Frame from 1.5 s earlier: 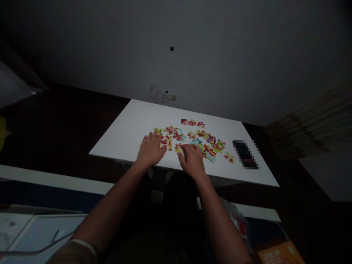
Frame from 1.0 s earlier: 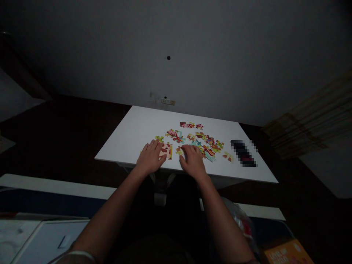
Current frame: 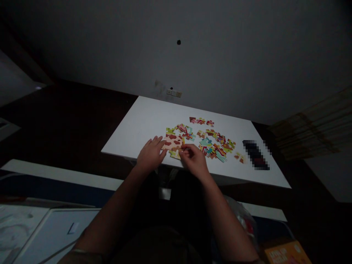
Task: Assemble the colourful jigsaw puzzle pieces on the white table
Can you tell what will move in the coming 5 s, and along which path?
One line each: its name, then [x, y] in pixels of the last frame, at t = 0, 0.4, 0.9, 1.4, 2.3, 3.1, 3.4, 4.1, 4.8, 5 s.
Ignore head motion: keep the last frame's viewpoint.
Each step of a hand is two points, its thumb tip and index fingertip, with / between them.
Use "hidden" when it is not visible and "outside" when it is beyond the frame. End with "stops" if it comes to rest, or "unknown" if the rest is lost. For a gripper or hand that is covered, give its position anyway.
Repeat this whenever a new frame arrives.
yellow-green and peach puzzle piece: [175, 153] [172, 154] [172, 154] [192, 150] [159, 150] [160, 152] [157, 154] stops
left hand: [165, 149]/[166, 141] [162, 151]/[165, 144] [162, 151]/[165, 144] [157, 147]/[159, 139] [152, 148]/[156, 141] [156, 152]/[158, 147] [157, 156]/[159, 150] [158, 158]/[159, 150] [157, 158]/[158, 148] [157, 157]/[157, 147]
right hand: [180, 152]/[181, 148] [179, 154]/[178, 150] [178, 153]/[178, 149] [198, 147]/[199, 144] [166, 149]/[164, 148] [166, 148]/[163, 147] [177, 151]/[174, 145] [175, 153]/[173, 148] [176, 153]/[173, 147] [191, 149]/[187, 143]

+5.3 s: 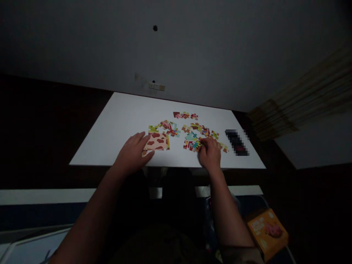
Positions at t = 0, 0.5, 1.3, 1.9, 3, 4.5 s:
right hand: [205, 147]/[201, 141] [220, 147]/[217, 143] [216, 141]/[217, 135] [214, 142]/[215, 137] [222, 141]/[220, 139] [223, 141]/[219, 139]

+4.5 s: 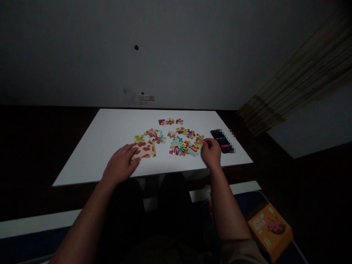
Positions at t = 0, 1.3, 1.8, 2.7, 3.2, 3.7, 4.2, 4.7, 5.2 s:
brown and lime-green puzzle piece: hidden hidden [180, 129] [154, 158] [154, 159] [151, 153] [151, 152] [150, 152] [152, 154]
right hand: [206, 142]/[202, 140] [195, 138]/[191, 135] [181, 133]/[177, 127] [157, 156]/[153, 151] [159, 159]/[154, 149] [156, 154]/[161, 146] [155, 153]/[160, 146] [155, 154]/[161, 148] [157, 153]/[154, 149]

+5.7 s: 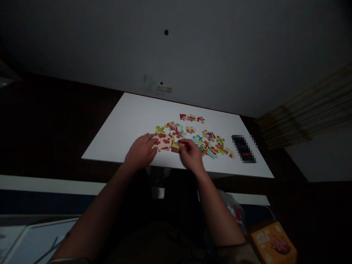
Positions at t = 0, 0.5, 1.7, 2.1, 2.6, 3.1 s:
pink and red puzzle piece: [171, 125] [171, 125] [174, 125] [172, 123] [165, 148] [165, 156]
left hand: [156, 148]/[159, 141] [156, 147]/[158, 140] [170, 127]/[178, 119] [171, 124]/[176, 121] [165, 147]/[166, 143] [165, 152]/[167, 149]
right hand: [181, 146]/[179, 141] [183, 146]/[180, 141] [181, 150]/[177, 143] [182, 149]/[179, 143] [182, 147]/[181, 144] [179, 152]/[174, 149]

